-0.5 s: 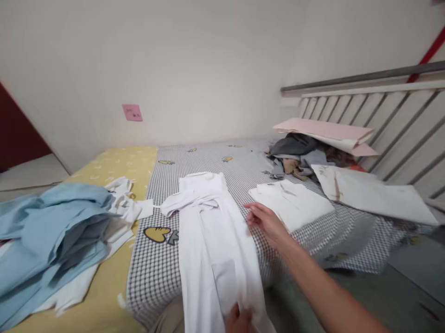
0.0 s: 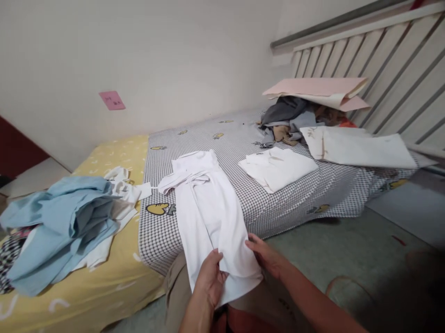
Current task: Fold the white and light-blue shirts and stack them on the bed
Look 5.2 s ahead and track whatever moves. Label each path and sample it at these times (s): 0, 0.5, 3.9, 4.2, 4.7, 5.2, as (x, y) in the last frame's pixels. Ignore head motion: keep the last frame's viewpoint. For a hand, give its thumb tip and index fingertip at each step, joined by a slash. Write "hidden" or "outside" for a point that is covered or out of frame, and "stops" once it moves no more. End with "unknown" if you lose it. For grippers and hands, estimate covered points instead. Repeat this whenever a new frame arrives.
white long-sleeved shirt: (209, 220) (211, 219) (205, 187) stops
right hand: (246, 241)/(242, 237) (263, 262)/(267, 269) unknown

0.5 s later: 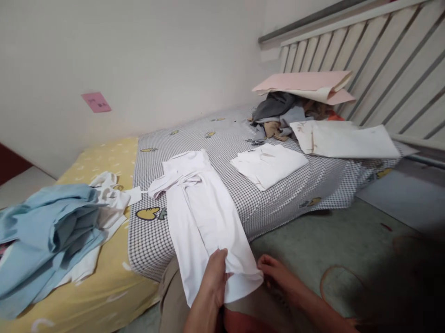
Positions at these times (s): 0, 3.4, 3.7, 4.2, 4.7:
white long-sleeved shirt: (204, 220) (197, 187) stops

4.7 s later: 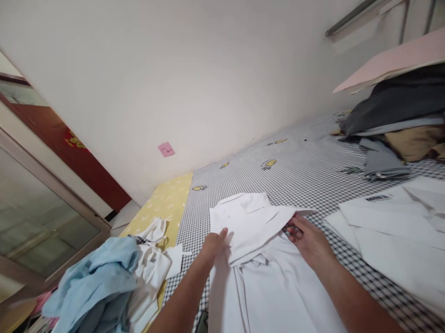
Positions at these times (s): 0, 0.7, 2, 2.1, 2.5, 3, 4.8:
white long-sleeved shirt: (261, 268) (261, 281) (253, 270) (253, 269) (257, 267) (259, 269) hidden
left hand: (224, 229)/(222, 240) (263, 257)/(257, 236) (224, 218)/(219, 217) unknown
right hand: (288, 213)/(291, 214) (260, 233)/(257, 216) (261, 249)/(258, 249) (261, 249)/(258, 250) (261, 247)/(253, 240) (282, 221)/(279, 223) outside

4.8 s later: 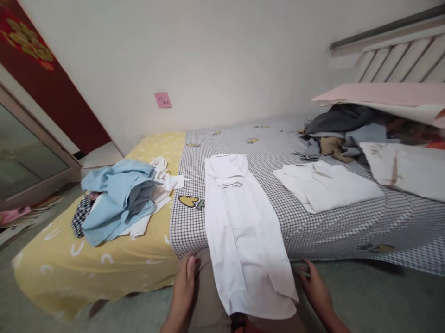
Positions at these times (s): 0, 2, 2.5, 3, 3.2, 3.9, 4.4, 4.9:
white long-sleeved shirt: (243, 227) (243, 227) (243, 227) (233, 209) (231, 212) (232, 210) stops
left hand: (193, 258)/(198, 260) (175, 316)/(178, 326) (213, 313)/(228, 311) (212, 214)/(212, 217) (210, 207)/(209, 209) (213, 197)/(210, 194) (210, 194)/(207, 192) (217, 202)/(222, 194)

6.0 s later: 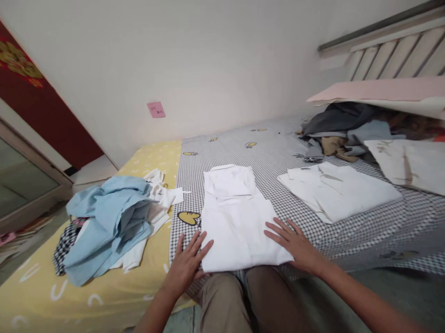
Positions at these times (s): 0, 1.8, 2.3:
white long-sleeved shirt: (236, 220) (232, 229) (226, 221)
left hand: (206, 268)/(212, 241) (190, 223)/(203, 231) (201, 202)/(202, 204)
right hand: (288, 249)/(264, 232) (262, 220)/(257, 220) (239, 194)/(238, 190)

